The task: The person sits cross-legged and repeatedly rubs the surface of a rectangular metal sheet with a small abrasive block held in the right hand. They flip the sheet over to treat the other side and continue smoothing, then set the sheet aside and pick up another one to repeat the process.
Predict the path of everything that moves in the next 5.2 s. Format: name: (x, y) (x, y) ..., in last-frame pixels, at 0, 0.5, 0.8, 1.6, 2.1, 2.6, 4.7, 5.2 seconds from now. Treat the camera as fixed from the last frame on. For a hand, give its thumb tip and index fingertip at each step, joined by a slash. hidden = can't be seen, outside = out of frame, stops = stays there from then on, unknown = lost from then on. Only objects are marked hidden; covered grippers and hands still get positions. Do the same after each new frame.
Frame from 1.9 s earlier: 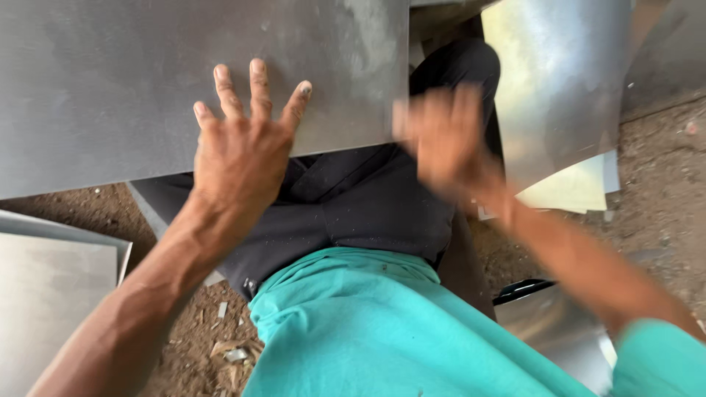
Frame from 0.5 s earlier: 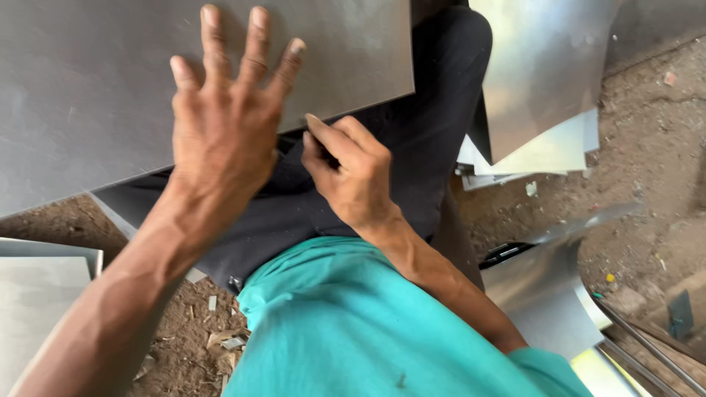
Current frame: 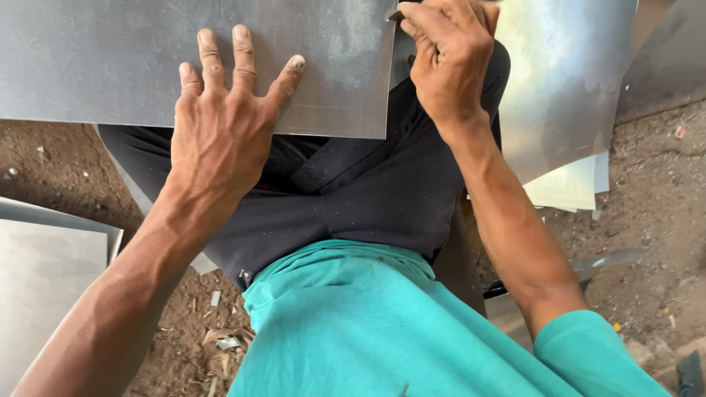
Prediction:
small dark abrasive block: (399, 17) (455, 98) (478, 132) (334, 138) (354, 193) (318, 138) (425, 144) (371, 37)
rectangular grey metal sheet: (199, 57) (195, 57) (239, 67) (153, 88) (204, 107) (214, 116) (129, 56) (176, 81)
left hand: (257, 102)/(299, 54) (247, 97)/(288, 61) (131, 108)/(247, 101) (246, 153)/(288, 87) (272, 142)/(313, 73) (297, 136)/(326, 67) (141, 111)/(157, 56) (261, 134)/(307, 86)
right hand: (401, 6)/outside (396, 72)/(389, 71) (478, 115)/(471, 109) (332, 94)/(320, 97) (373, 188)/(377, 197) (347, 129)/(354, 127) (432, 115)/(418, 109) (379, 25)/(375, 24)

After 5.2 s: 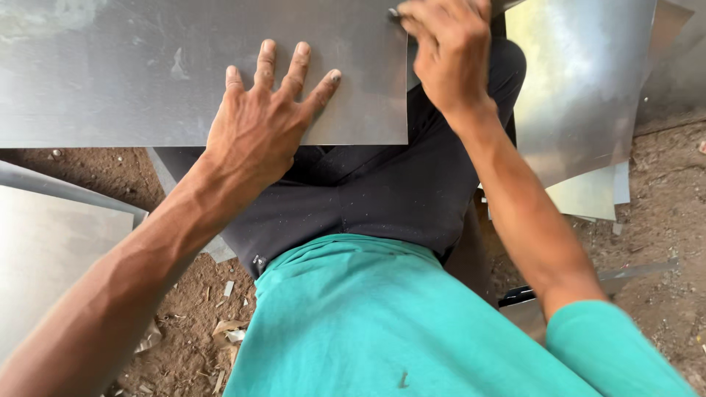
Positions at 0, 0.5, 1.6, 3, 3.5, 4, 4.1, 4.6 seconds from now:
small dark abrasive block: (396, 15) hidden (483, 118) hidden (488, 86) (469, 103) (464, 107) (448, 121)
rectangular grey metal sheet: (204, 64) (226, 77) (275, 70) (215, 62) (260, 60) (235, 88) (232, 82) (263, 83)
left hand: (282, 122)/(329, 73) (284, 124)/(330, 73) (325, 105)/(379, 46) (273, 103)/(312, 60) (256, 161)/(297, 57) (270, 117)/(327, 70) (280, 117)/(329, 67) (308, 116)/(354, 68)
right hand: (404, 4)/(400, 1) (397, 43)/(387, 49) (487, 122)/(475, 109) unknown

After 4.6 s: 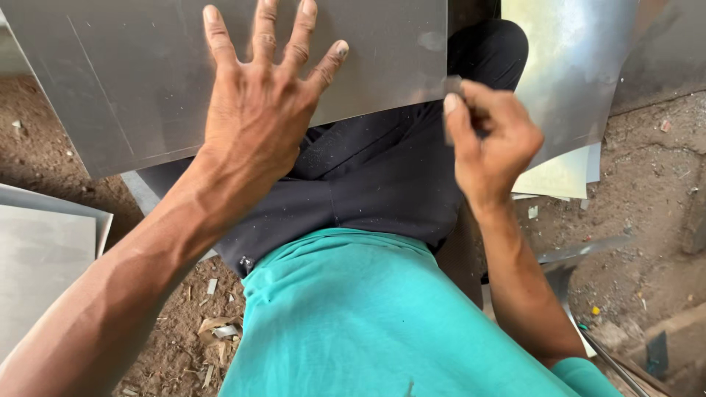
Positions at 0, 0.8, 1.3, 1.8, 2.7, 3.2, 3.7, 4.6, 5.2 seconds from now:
small dark abrasive block: (451, 105) (489, 92) hidden hidden (471, 154) (447, 209) (439, 190) (520, 92) (436, 94)
rectangular grey metal sheet: (237, 61) (244, 70) (224, 60) (166, 55) outside (609, 51) (595, 73) stops
left hand: (291, 98)/(345, 40) (292, 109)/(350, 44) (276, 107)/(336, 43) (219, 96)/(281, 56) (152, 134)/(133, 119) (539, 119)/(538, 98) outside (298, 49)/outside (309, 72)/(363, 26)
right hand: (453, 100)/(459, 90) (499, 104)/(483, 89) (410, 105)/(419, 100) outside (443, 144)/(444, 145) (439, 193)/(440, 183) (424, 182)/(431, 169) (515, 100)/(513, 83) (450, 60)/(433, 56)

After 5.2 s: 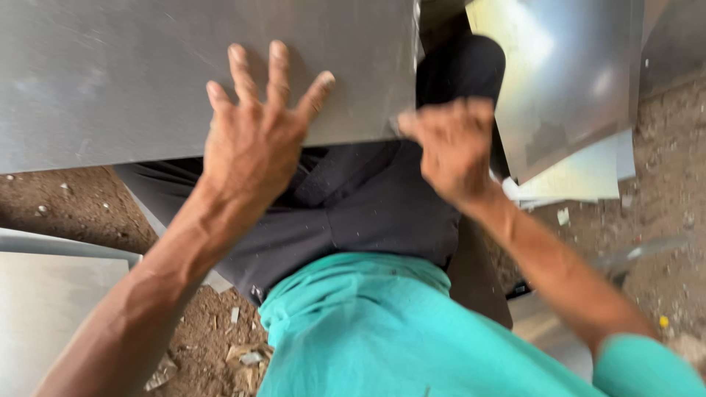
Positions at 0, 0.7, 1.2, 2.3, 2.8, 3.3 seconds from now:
small dark abrasive block: (397, 126) (464, 112) (515, 104) (362, 154) (395, 41) hidden
rectangular grey metal sheet: (210, 68) (261, 66) (253, 71) (255, 74) (198, 82) (202, 83)
left hand: (284, 121)/(326, 71) (315, 115)/(368, 52) (320, 138)/(365, 63) (317, 125)/(362, 60) (252, 111)/(298, 61) (260, 102)/(301, 52)
right hand: (404, 93)/(387, 92) (463, 110)/(468, 99) (507, 76)/(498, 80) (364, 131)/(373, 122) (406, 48)/(405, 36) unknown

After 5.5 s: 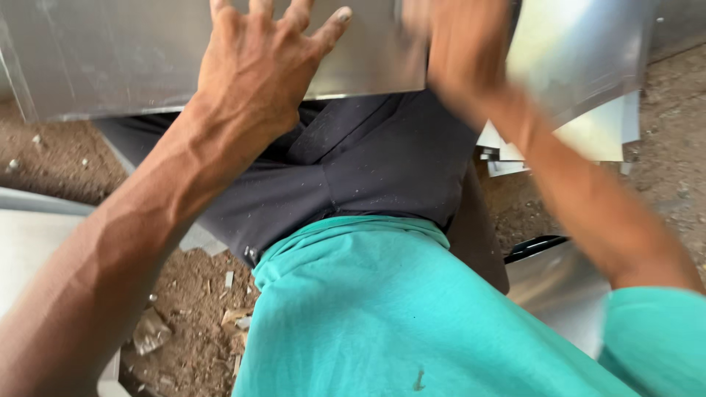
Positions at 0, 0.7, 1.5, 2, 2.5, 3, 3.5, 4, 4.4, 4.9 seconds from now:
small dark abrasive block: hidden (416, 76) (526, 80) (462, 15) outside (450, 103) (459, 48) (454, 65) (451, 76) (453, 69)
rectangular grey metal sheet: (215, 46) (239, 40) (250, 42) (235, 31) (163, 22) (141, 10) (150, 5) (179, 50) (220, 32) (225, 26)
left hand: (274, 81)/(338, 14) (307, 92)/(363, 1) (312, 90)/(370, 2) (293, 71)/(351, 5) (221, 63)/(296, 13) (103, 107)/(195, 45) (255, 30)/outside (234, 91)/(284, 26) (267, 72)/(325, 0) (267, 78)/(324, 7)

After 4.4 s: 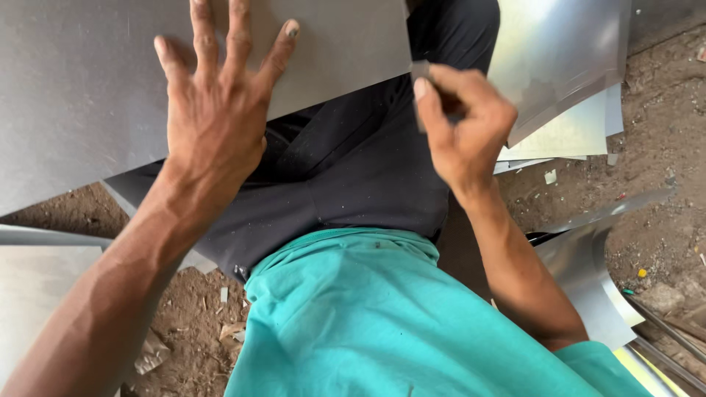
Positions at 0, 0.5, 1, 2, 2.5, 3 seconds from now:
small dark abrasive block: (422, 94) (423, 88) (423, 81) (424, 64) (425, 55) hidden
rectangular grey metal sheet: (188, 66) (193, 60) (195, 72) (124, 75) (129, 109) (126, 125)
left hand: (239, 99)/(291, 28) (240, 106)/(291, 34) (237, 111)/(289, 37) (189, 106)/(217, 44) (226, 155)/(224, 39) (204, 134)/(243, 65)
right hand: (420, 101)/(422, 90) (372, 64)/(374, 63) (404, 84)/(408, 66) (344, 145)/(336, 151) (434, 57)/(422, 36) (313, 77)/(318, 88)

